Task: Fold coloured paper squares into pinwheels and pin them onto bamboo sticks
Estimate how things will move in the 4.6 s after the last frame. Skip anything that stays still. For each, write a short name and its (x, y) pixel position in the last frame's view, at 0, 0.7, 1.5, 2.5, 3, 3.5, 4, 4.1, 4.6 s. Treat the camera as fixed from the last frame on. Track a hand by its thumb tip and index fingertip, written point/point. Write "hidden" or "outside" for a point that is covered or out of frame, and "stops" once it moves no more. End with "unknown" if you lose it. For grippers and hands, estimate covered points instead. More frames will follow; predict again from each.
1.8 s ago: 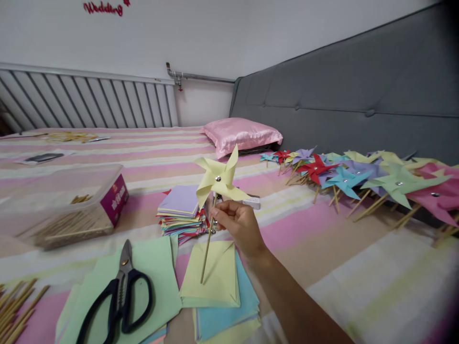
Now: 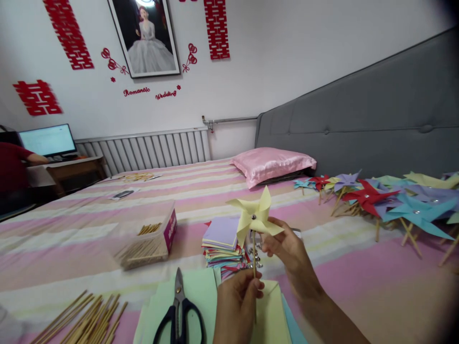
yellow paper pinwheel on a bamboo stick: (254, 218) (255, 218) (254, 214) (255, 212) (245, 212) (250, 212) (255, 209) stops
left hand: (261, 279)/(265, 279) (262, 280)/(266, 279) (260, 275)/(261, 276) (255, 271)/(258, 277) (253, 271)/(258, 271) (258, 272)/(262, 269) (261, 276)/(261, 275) stops
right hand: (266, 234)/(266, 221) (272, 230)/(271, 229) (280, 223)/(278, 224) (268, 230)/(268, 233) (264, 233)/(264, 237) (250, 250)/(250, 255) (254, 244)/(252, 252) stops

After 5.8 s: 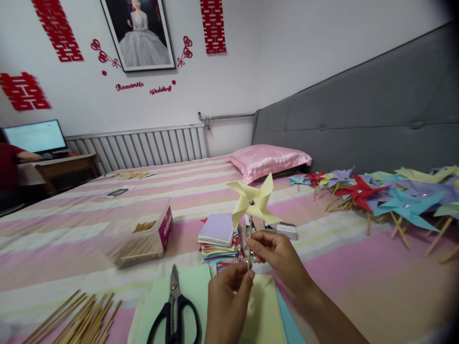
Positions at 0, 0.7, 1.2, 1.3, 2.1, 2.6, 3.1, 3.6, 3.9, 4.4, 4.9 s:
yellow paper pinwheel on a bamboo stick: (252, 204) (251, 203) (251, 204) (251, 204) (251, 203) (250, 203) (251, 204) (250, 204) (253, 206) (262, 207) (267, 210)
left hand: (255, 272)/(255, 271) (254, 270)/(256, 269) (254, 270)/(255, 267) (254, 271)/(256, 268) (254, 271)/(256, 269) (254, 271)/(256, 270) (254, 274)/(254, 274) (254, 274)/(255, 272) (256, 277)/(258, 274) (257, 279)/(261, 280) (259, 281)/(263, 283)
right hand: (248, 240)/(247, 247) (249, 240)/(246, 247) (249, 240)/(246, 247) (249, 240)/(246, 247) (248, 240)/(247, 247) (248, 240)/(246, 247) (247, 241)/(246, 246) (266, 225)/(282, 205) (266, 228)/(269, 221) (270, 226)/(271, 221) (272, 226)/(273, 223)

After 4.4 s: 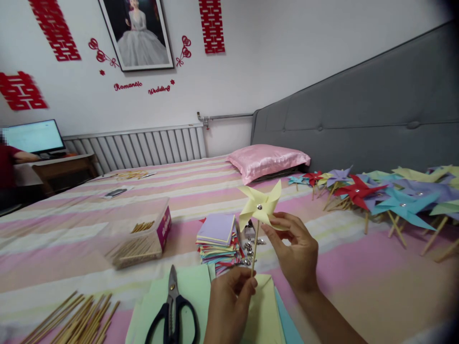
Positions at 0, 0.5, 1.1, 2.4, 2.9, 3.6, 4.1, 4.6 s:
yellow paper pinwheel on a bamboo stick: (260, 207) (265, 210) (270, 211) (275, 212) (265, 208) (251, 202) (245, 201) (249, 196)
left hand: (255, 279)/(259, 280) (256, 281)/(261, 283) (259, 283)/(265, 285) (260, 285)/(266, 288) (257, 280)/(262, 281) (252, 273)/(254, 272) (251, 272)/(253, 270) (250, 272)/(249, 269)
right hand: (268, 226)/(269, 221) (270, 226)/(271, 223) (271, 225)/(274, 221) (276, 226)/(275, 225) (275, 228)/(278, 221) (266, 231)/(272, 236) (240, 249)/(238, 253) (243, 246)/(243, 256)

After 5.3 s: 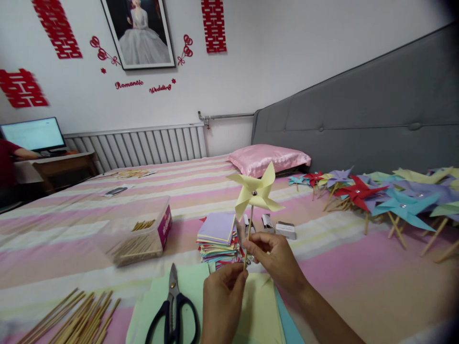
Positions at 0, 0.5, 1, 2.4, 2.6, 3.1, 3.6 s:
yellow paper pinwheel on a bamboo stick: (255, 193) (251, 192) (242, 189) (242, 189) (240, 189) (237, 189) (243, 185)
left hand: (249, 271)/(251, 270) (248, 270)/(250, 266) (248, 269)/(248, 258) (249, 269)/(246, 274) (248, 269)/(246, 274) (247, 269)/(248, 265) (246, 267)/(247, 263)
right hand: (246, 241)/(245, 251) (244, 244)/(243, 254) (240, 255)/(239, 262) (239, 260)/(238, 266) (239, 260)/(238, 267) (239, 258)/(237, 263) (241, 253)/(243, 257)

